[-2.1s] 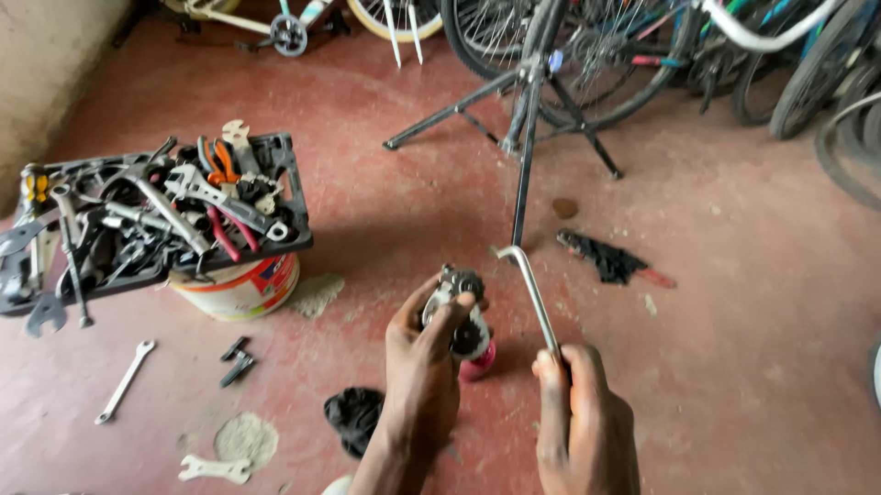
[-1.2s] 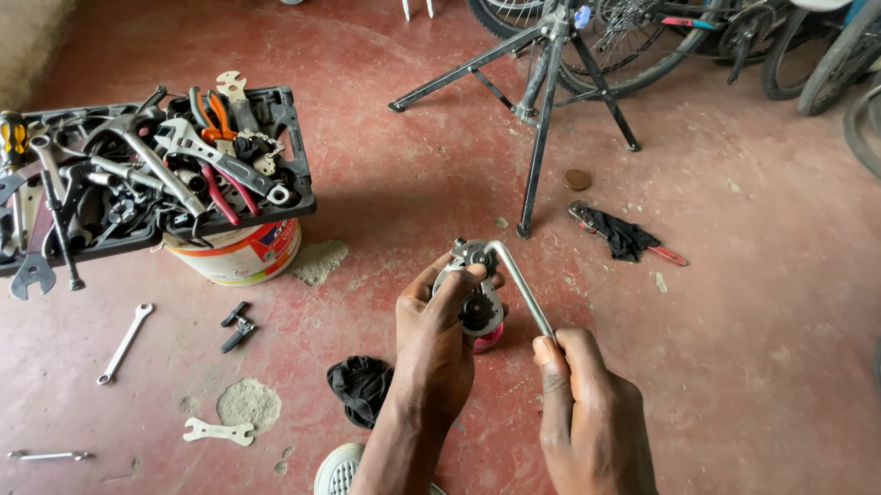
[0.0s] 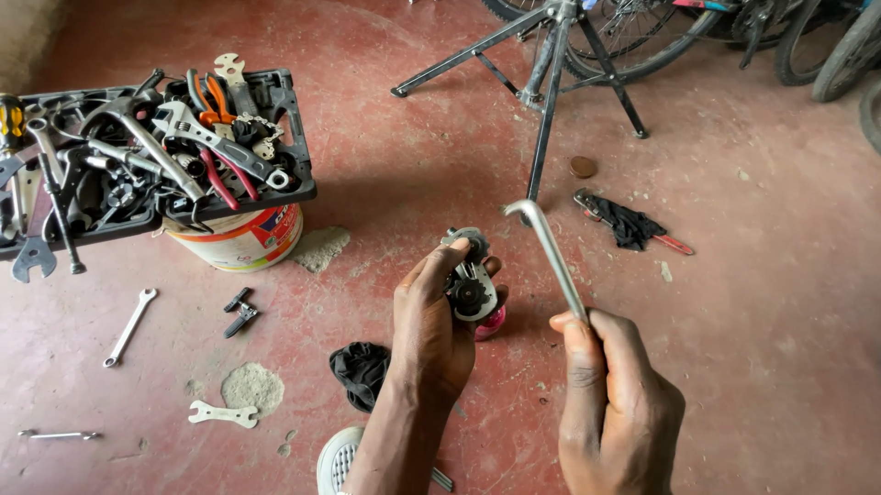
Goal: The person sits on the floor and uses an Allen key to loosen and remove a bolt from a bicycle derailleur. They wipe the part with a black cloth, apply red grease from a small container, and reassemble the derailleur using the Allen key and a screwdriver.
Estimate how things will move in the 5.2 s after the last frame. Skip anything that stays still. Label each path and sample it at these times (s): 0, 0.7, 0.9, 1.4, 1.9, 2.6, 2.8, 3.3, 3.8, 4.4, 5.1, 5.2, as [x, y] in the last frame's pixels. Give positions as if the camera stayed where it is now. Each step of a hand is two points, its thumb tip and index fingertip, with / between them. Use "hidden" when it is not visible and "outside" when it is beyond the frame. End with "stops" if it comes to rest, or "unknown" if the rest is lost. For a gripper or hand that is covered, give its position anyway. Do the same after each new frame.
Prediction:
bicycle rear derailleur: [468, 278] [491, 290] [511, 296] [527, 302] [521, 306] [528, 302] [526, 301] [502, 288] [489, 289] [467, 269] stops
silver L-shaped Allen key: [557, 267] [558, 280] [570, 278] [577, 275] [571, 268] [582, 268] [579, 266] [575, 266] [597, 261] [532, 275] [511, 290] [509, 291]
left hand: [453, 249]/[472, 239] [477, 263]/[503, 252] [509, 271]/[529, 255] [533, 281]/[535, 269] [536, 284]/[542, 275] [516, 279]/[542, 277] [508, 280]/[533, 276] [478, 258]/[504, 247] [502, 254]/[484, 231] [440, 255]/[435, 217] [503, 267]/[474, 249] [500, 267]/[471, 253]
right hand: [574, 338]/[563, 325] [554, 315]/[549, 301] [547, 286]/[536, 302] [551, 280]/[540, 297] [549, 281]/[537, 296] [560, 281]/[553, 303] [563, 279]/[558, 309] [569, 275]/[545, 276] [590, 272]/[553, 301] [548, 316]/[527, 293] [525, 301]/[502, 330] [521, 300]/[497, 332]

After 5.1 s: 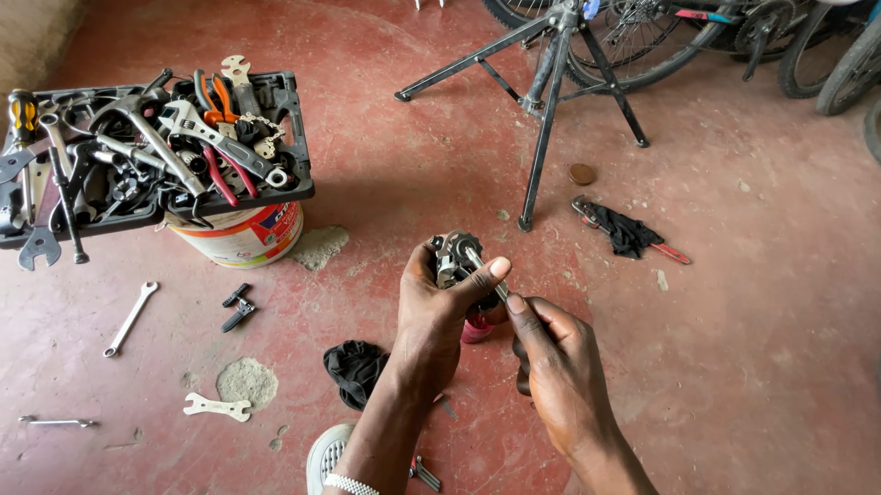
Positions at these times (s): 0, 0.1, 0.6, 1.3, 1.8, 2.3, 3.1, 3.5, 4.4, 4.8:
bicycle rear derailleur: [460, 269] [457, 270] [453, 271] [458, 275] [458, 277] [463, 280] [466, 281] [470, 284] [475, 287] [484, 290]
silver L-shaped Allen key: [504, 293] [502, 293] [485, 300] [499, 299] [500, 298] [504, 300] [514, 301] [514, 302] [549, 269] [522, 278]
left hand: [496, 270]/[470, 251] [494, 269]/[466, 255] [471, 276]/[464, 263] [496, 267]/[465, 264] [501, 271]/[472, 273] [503, 274]/[477, 277] [513, 277]/[478, 272] [511, 276]/[476, 273] [428, 234]/[486, 254] [459, 244]/[495, 235]
right hand: [517, 303]/[494, 332] [513, 302]/[489, 333] [491, 315]/[479, 343] [515, 304]/[490, 338] [519, 311]/[518, 346] [521, 314]/[506, 330] [534, 309]/[534, 339] [533, 312]/[524, 336] [536, 294]/[536, 297] [511, 286]/[513, 272]

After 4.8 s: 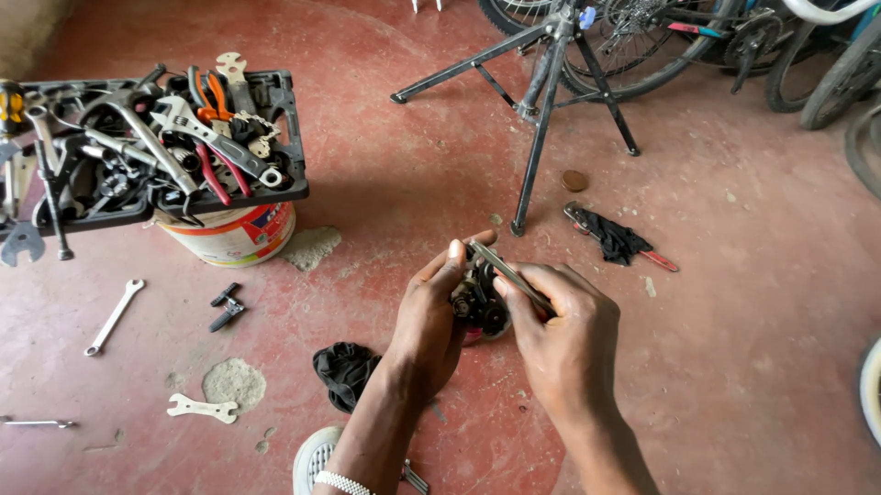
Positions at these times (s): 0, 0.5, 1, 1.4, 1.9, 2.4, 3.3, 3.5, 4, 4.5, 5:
bicycle rear derailleur: [479, 292] [474, 298] [483, 292] [474, 292] [475, 297] [481, 289] [482, 287] [474, 281] [473, 287] [480, 283] [474, 274]
silver L-shaped Allen key: [518, 281] [496, 283] [532, 280] [521, 268] [499, 283] [526, 281] [522, 297] [536, 277] [500, 282] [519, 283] [524, 276]
left hand: [454, 245]/[491, 236] [462, 250]/[488, 241] [487, 256]/[507, 249] [450, 245]/[475, 237] [471, 251]/[490, 245] [482, 261]/[494, 242] [484, 256]/[491, 253] [469, 250]/[481, 251] [469, 250]/[482, 257] [476, 250]/[483, 253] [482, 252]/[490, 246]
right hand: [506, 288]/[509, 274] [502, 298]/[503, 278] [508, 276]/[495, 299] [498, 285]/[497, 272] [501, 290]/[502, 280] [502, 287]/[511, 311] [499, 287]/[514, 308] [498, 283]/[502, 293] [500, 292]/[501, 284] [500, 285]/[499, 311] [478, 289]/[496, 256]

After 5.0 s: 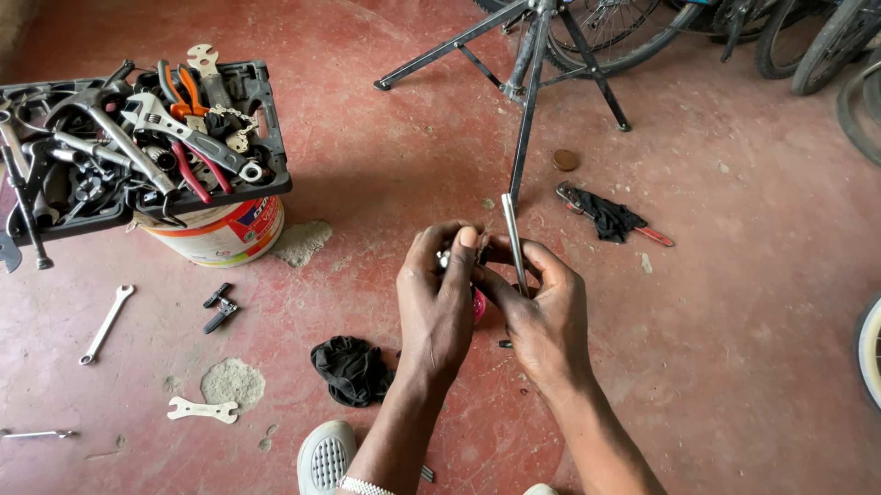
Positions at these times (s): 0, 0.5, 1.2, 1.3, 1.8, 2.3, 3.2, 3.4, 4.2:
bicycle rear derailleur: [465, 261] [474, 263] [476, 268] [475, 268] [476, 271] [473, 272] [486, 272] [490, 271] [486, 279]
silver L-shaped Allen key: [518, 261] [533, 256] [535, 259] [532, 258] [529, 260] [531, 261] [529, 252] stops
left hand: [473, 238]/[481, 232] [478, 242]/[490, 236] [480, 248]/[490, 240] [479, 247]/[489, 240] [480, 247]/[490, 239] [471, 234]/[489, 232] [492, 259]/[479, 228] [501, 259]/[490, 228] [477, 258]/[487, 227]
right hand: [471, 277]/[488, 242] [488, 272]/[502, 235] [493, 284]/[502, 251] [492, 287]/[501, 248] [489, 271]/[501, 244] [480, 278]/[500, 248] [505, 261]/[502, 259] [509, 260]/[506, 262] [501, 254]/[499, 270]

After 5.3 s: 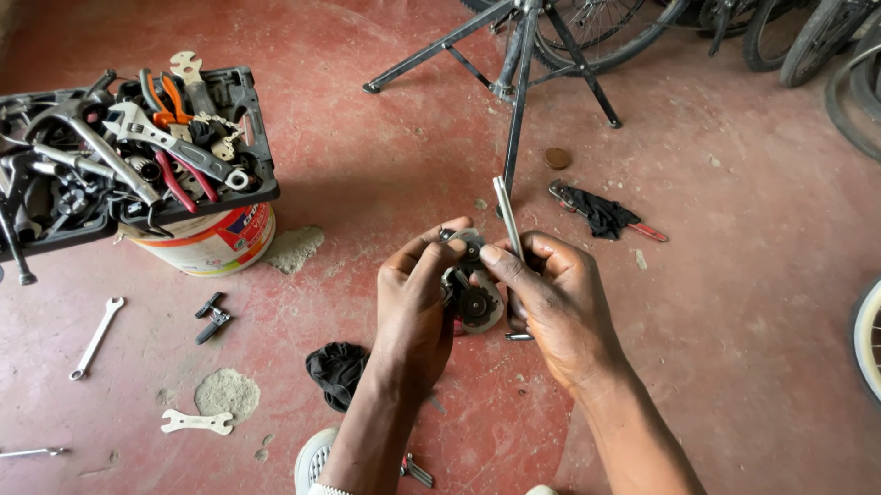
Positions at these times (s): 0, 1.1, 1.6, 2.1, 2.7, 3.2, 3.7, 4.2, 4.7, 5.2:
bicycle rear derailleur: [469, 281] [437, 250] [437, 257] [437, 264] [438, 269] [439, 273] [436, 245] [466, 272] [453, 273] [445, 264]
silver L-shaped Allen key: [515, 245] [479, 249] [484, 257] [489, 270] [484, 272] [481, 283] [493, 247] [517, 234] [494, 242] [473, 254]
left hand: [462, 247]/[466, 227] [460, 240]/[432, 216] [474, 244]/[438, 237] [479, 260]/[454, 236] [465, 259]/[442, 249] [479, 265]/[451, 256] [377, 208]/[427, 208] [456, 251]/[473, 225] [443, 259]/[448, 207] [414, 221]/[446, 206]
right hand: [487, 251]/[488, 270] [484, 260]/[478, 278] [488, 273]/[480, 293] [494, 286]/[498, 311] [485, 289]/[484, 310] [479, 278]/[499, 313] [476, 247]/[476, 254] [497, 244]/[485, 224] [509, 246]/[486, 260] [489, 267]/[474, 268]

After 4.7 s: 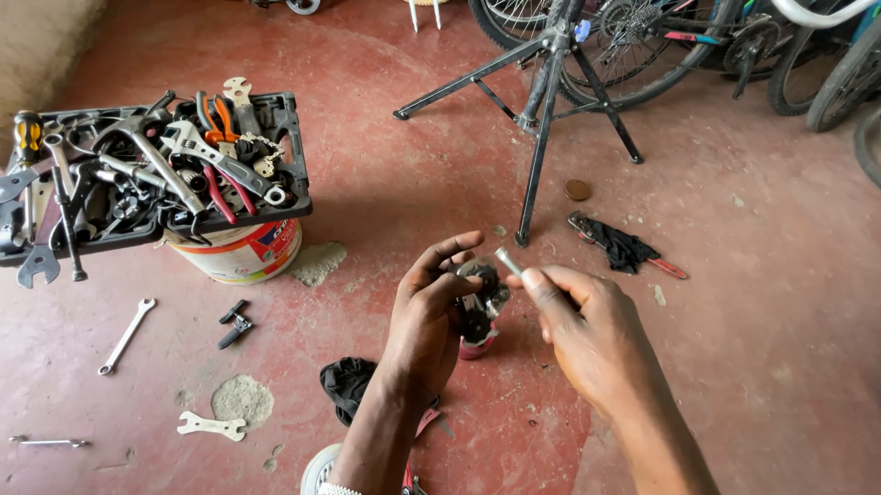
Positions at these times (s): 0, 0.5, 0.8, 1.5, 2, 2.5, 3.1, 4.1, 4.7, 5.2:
bicycle rear derailleur: [478, 300] [471, 290] [467, 282] [464, 281] [456, 283] [461, 284] [457, 280] [394, 384] [391, 360] [387, 366]
silver L-shaped Allen key: [519, 272] [497, 283] [510, 287] [503, 287] [490, 292] [498, 282] [484, 290] [456, 359] [460, 372] [475, 380]
crumpled black cloth: [347, 388] [347, 388] [347, 388] [347, 388] [347, 388] [347, 388] [347, 388] [421, 385] [434, 421] [413, 416]
left hand: [470, 286]/[476, 236] [445, 248]/[474, 236] [502, 281]/[478, 235] [496, 275]/[478, 250] [485, 270]/[466, 266] [494, 275]/[474, 251] [490, 273]/[468, 261] [356, 365]/[382, 351] [371, 340]/[385, 331] [350, 348]/[380, 343]
right hand: [533, 277]/[510, 289] [513, 297]/[498, 296] [514, 302]/[504, 311] [504, 304]/[499, 309] [490, 303]/[489, 317] [502, 296]/[501, 305] [497, 311]/[500, 315] [444, 367]/[441, 369] [454, 380]/[453, 381] [415, 383]/[418, 381]

